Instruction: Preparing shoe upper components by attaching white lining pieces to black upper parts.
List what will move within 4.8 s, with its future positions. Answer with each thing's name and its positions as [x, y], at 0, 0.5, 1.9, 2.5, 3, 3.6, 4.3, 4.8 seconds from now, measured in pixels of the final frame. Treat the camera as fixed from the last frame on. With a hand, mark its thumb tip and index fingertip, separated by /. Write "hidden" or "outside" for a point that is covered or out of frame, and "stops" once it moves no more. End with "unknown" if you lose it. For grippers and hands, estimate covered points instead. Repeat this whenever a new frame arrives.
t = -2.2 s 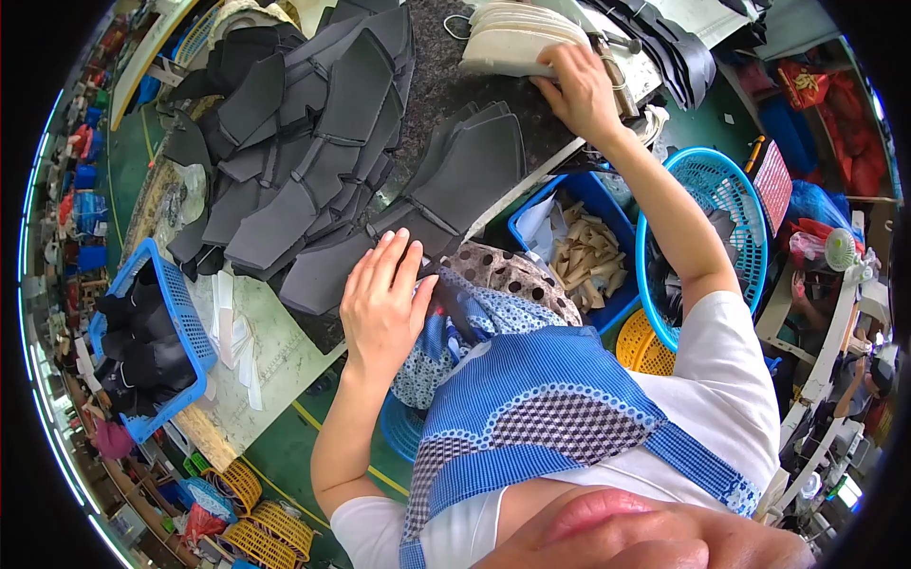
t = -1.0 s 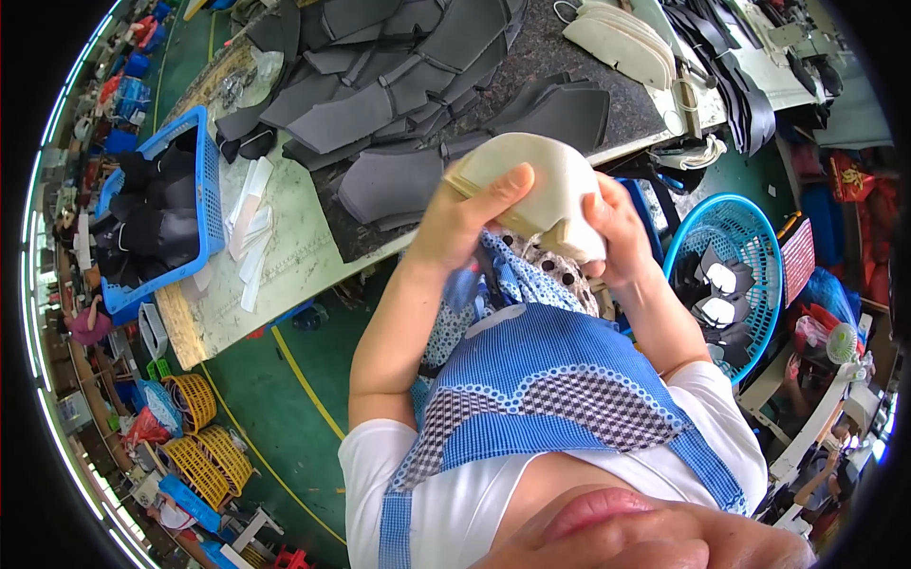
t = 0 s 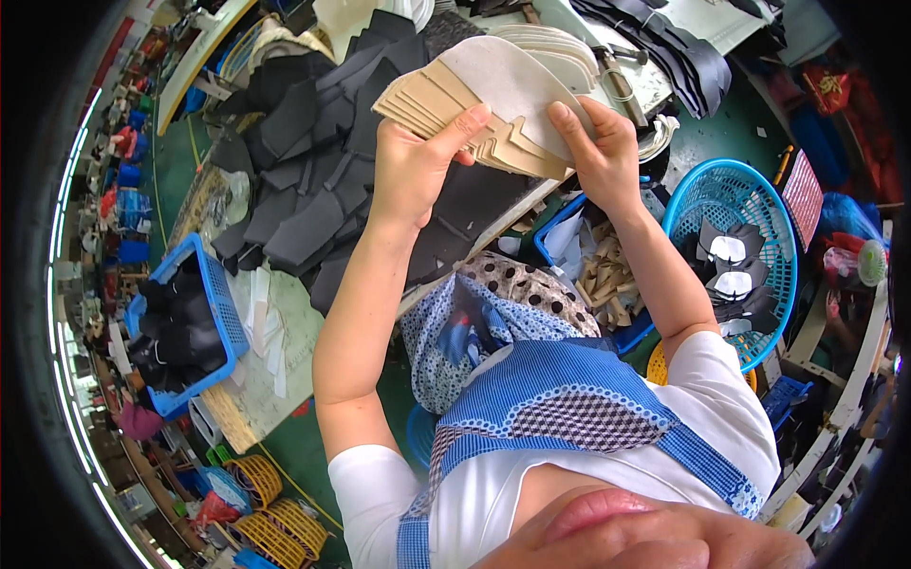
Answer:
stack of cream lining pieces: [484, 107] [512, 80] [503, 92] [503, 92] [503, 92] [503, 92] [510, 76] [479, 85]
white lining piece: hidden [653, 79] [467, 350] [422, 246] [439, 233] [466, 236] stops
black shoe upper: hidden hidden hidden hidden hidden [430, 220] [436, 213] [413, 227]
left hand: [486, 109]/[481, 104] [550, 109]/[510, 75] [454, 373]/[420, 377] [398, 254]/[384, 267] [449, 272]/[430, 235] [424, 268]/[431, 238] [440, 265]/[430, 244] [450, 204]/[418, 159]
right hand: [551, 108]/[556, 128] [674, 100]/[659, 99] [649, 253]/[666, 252] [461, 224]/[492, 203] [486, 216]/[526, 183] [545, 80]/[553, 69] [561, 42]/[572, 50] [537, 52]/[535, 68]

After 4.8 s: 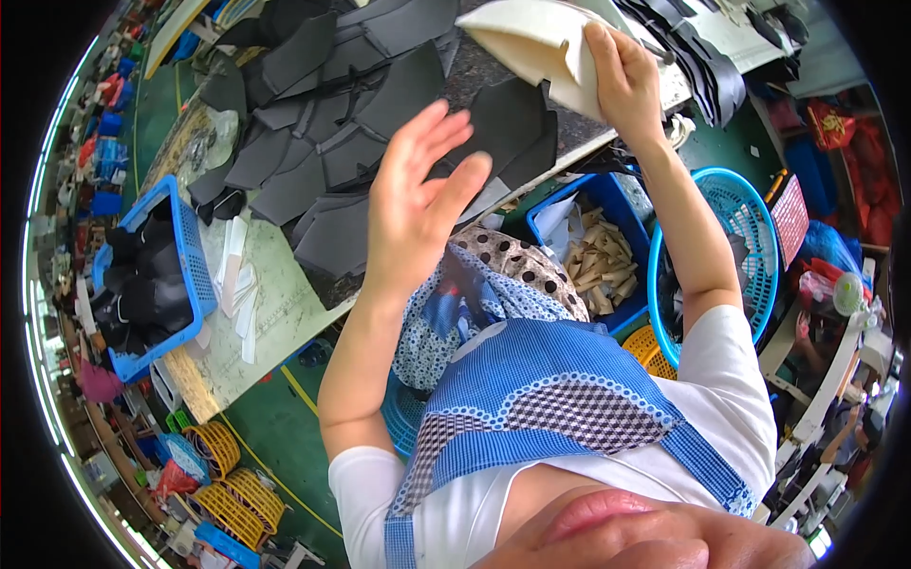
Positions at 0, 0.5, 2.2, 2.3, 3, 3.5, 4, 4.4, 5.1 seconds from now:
stack of cream lining pieces: [534, 46] [549, 66] stops
white lining piece: hidden [514, 190] [512, 289] [509, 297] [425, 195] [434, 188] [483, 193] stops
white lining piece: hidden hidden hidden hidden hidden hidden [567, 73] [608, 72] [472, 273]
black shoe upper: hidden hidden hidden hidden hidden hidden [367, 56] [425, 179] [421, 187]
left hand: [486, 158]/[450, 108] [487, 161]/[490, 160] [475, 350]/[463, 359] [473, 349]/[456, 361] [401, 207]/[383, 217] [440, 228]/[421, 191] [310, 127]/[324, 94] [471, 229]/[448, 179] [480, 257]/[474, 220]
right hand: [590, 30]/[578, 45] [593, 69]/[594, 55] [600, 173]/[582, 177] [619, 175]/[603, 178] [474, 172]/[503, 156] [488, 177]/[533, 148] [578, 92]/[593, 64] [612, 62]/[613, 61] [503, 256]/[498, 253]

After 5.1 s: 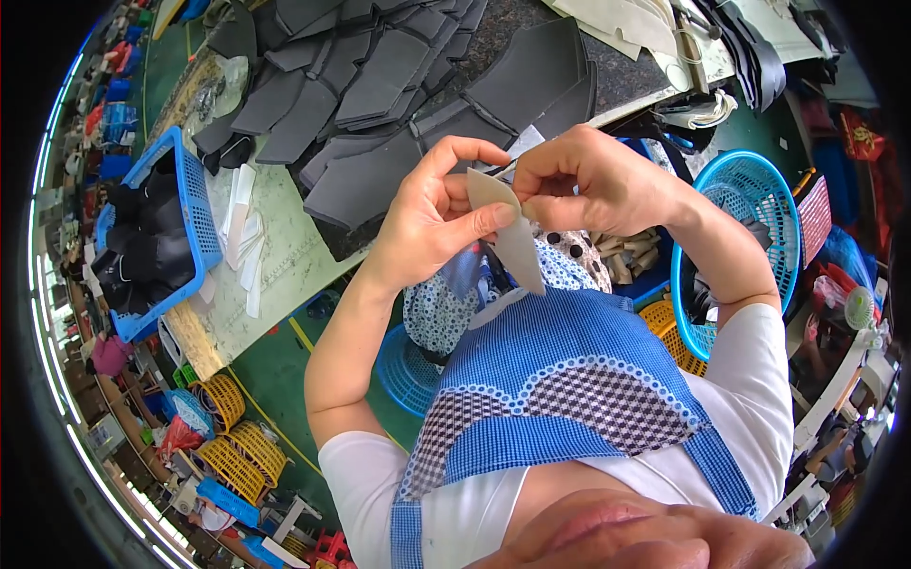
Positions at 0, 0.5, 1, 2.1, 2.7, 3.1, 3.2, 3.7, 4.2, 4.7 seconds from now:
white lining piece: [505, 228] [540, 224] [488, 148] [472, 90] stops
white lining piece: hidden hidden hidden hidden hidden [603, 5] outside [544, 164] [549, 243] [529, 236]
black shoe upper: hidden hidden hidden [297, 9] [208, 24] [462, 124] stops
left hand: [513, 210]/[507, 169] [491, 282]/[485, 290] [445, 177]/[412, 181] [289, 48]/outside [196, 45]/[194, 23] [538, 148]/[524, 105] [540, 140]/[504, 76] [536, 142]/[532, 146] [537, 220]/[547, 175] [530, 217]/[507, 206]
right hand: [538, 211]/[531, 208] [641, 131]/[627, 133] [537, 159]/[551, 137] [685, 56]/[694, 88] [650, 38]/[659, 23] [619, 15]/outside outside [561, 140]/[551, 142] [556, 198]/[563, 228] [557, 215]/[548, 211]

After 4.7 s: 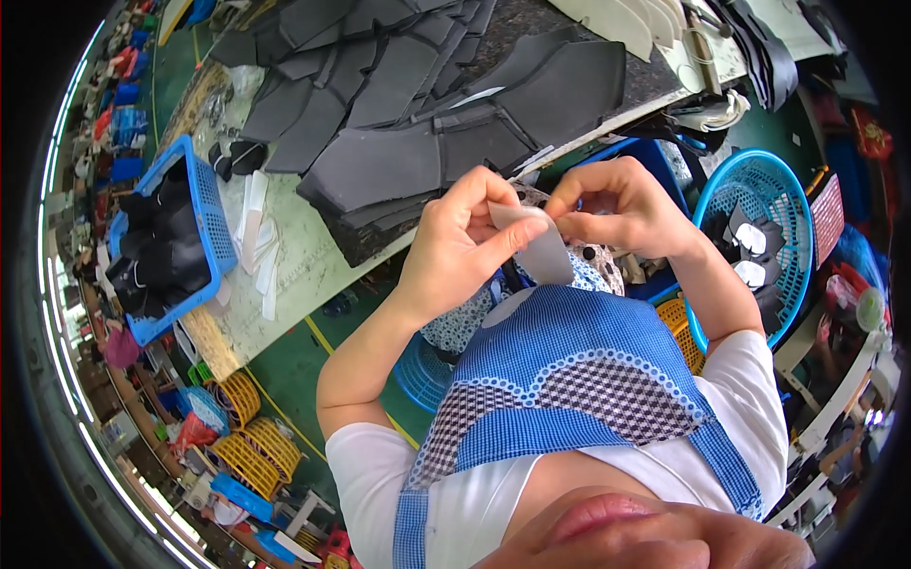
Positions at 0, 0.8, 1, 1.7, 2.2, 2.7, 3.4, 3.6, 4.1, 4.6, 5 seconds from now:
white lining piece: [538, 245] [533, 283] [534, 275] [524, 278] [483, 145] [492, 148] [475, 159] [543, 195] hidden hidden hidden
black shoe upper: [477, 135] [477, 135] [477, 135] [477, 135] [477, 135] [477, 135] [489, 137] [565, 176] [791, 241] [758, 228] hidden
black shoe upper: hidden hidden hidden hidden hidden hidden hidden hidden hidden [300, 25] outside
left hand: [539, 227]/[516, 216] [538, 291]/[536, 228] [526, 279]/[533, 256] [484, 283]/[449, 280] [439, 150]/[408, 160] [489, 225]/[469, 161] [457, 177]/[425, 136] [519, 203]/[494, 158] [543, 251]/[548, 205] [287, 57]/[279, 12] [238, 54]/[234, 40]
right hand: [565, 224]/[557, 220] [561, 285]/[570, 290] [549, 268]/[562, 284] [637, 232]/[624, 216] [517, 128]/[573, 110] [538, 131]/[592, 113] [504, 198]/[481, 186] [549, 208]/[526, 167] [784, 248]/[774, 240] [778, 244]/[779, 244] [759, 124]/[759, 112]

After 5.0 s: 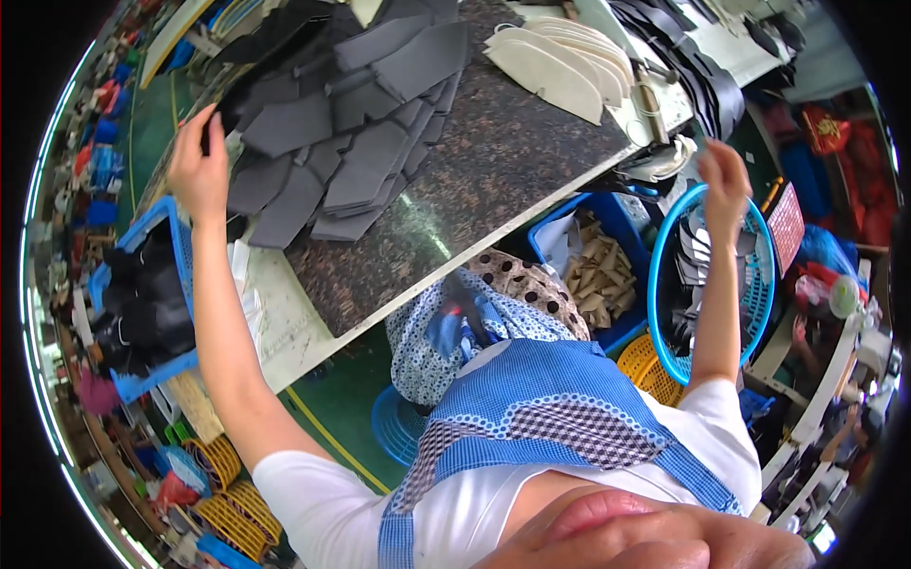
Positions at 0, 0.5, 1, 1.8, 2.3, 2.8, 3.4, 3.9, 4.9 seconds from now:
white lining piece: hidden hidden [576, 85] [479, 209] [486, 269] [497, 319] [499, 314] [495, 326] [506, 301]
white lining piece: hidden hidden hidden [486, 140] [565, 123] stops
black shoe upper: [256, 64] [435, 216] stops
left hand: [225, 119]/[221, 104] [464, 254]/[465, 226] [472, 295]/[470, 285] [458, 216]/[464, 198] [473, 249]/[469, 244] [494, 313]/[490, 252] [497, 305]/[478, 271] [496, 315]/[480, 262] [485, 338]/[489, 344]
right hand: [707, 161]/[707, 150] [575, 81]/[590, 77] [607, 79]/[612, 91] [549, 150]/[554, 157] [504, 252]/[496, 249] [509, 303]/[515, 322] [523, 303]/[522, 312] [515, 306]/[522, 315] [563, 227]/[544, 230]

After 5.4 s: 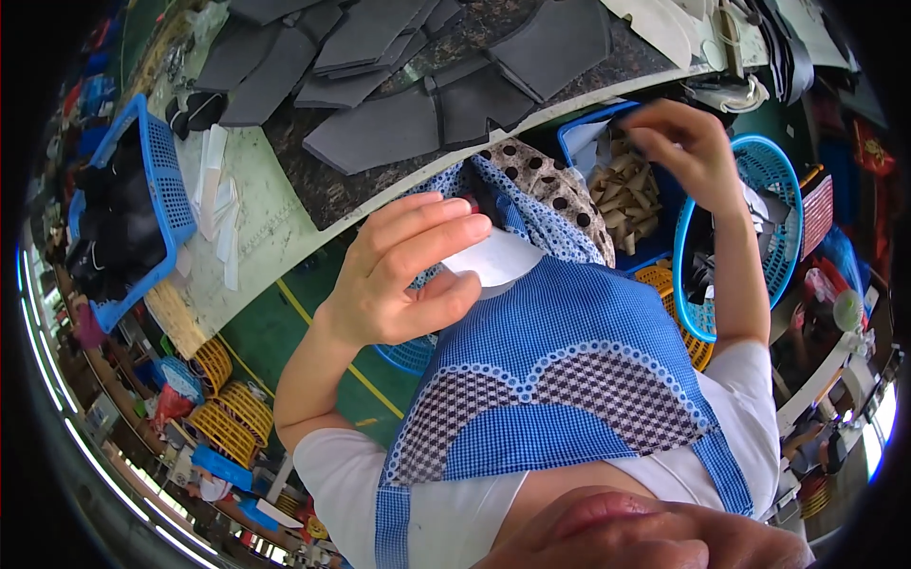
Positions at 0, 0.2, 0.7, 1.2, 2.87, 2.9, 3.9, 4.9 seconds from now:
white lining piece: [492, 256] [513, 258] [524, 263] [477, 241] [493, 98] [505, 97] hidden hidden
white lining piece: [655, 26] [655, 26] [655, 26] [655, 26] [655, 26] [655, 26] [559, 19] [548, 246]
left hand: [460, 266]/[471, 279] [477, 267]/[487, 285] [479, 268]/[491, 282] [453, 233]/[418, 244] [495, 135]/[480, 82] [472, 88]/[460, 47] [520, 123]/[494, 42] [525, 191]/[549, 134]
right hand: [640, 150]/[635, 140] [515, 225]/[494, 212] [518, 222]/[513, 206] [659, 164]/[654, 163] [551, 88]/[601, 69] [553, 87]/[602, 69] [634, 50]/[633, 48] [563, 174]/[573, 218]

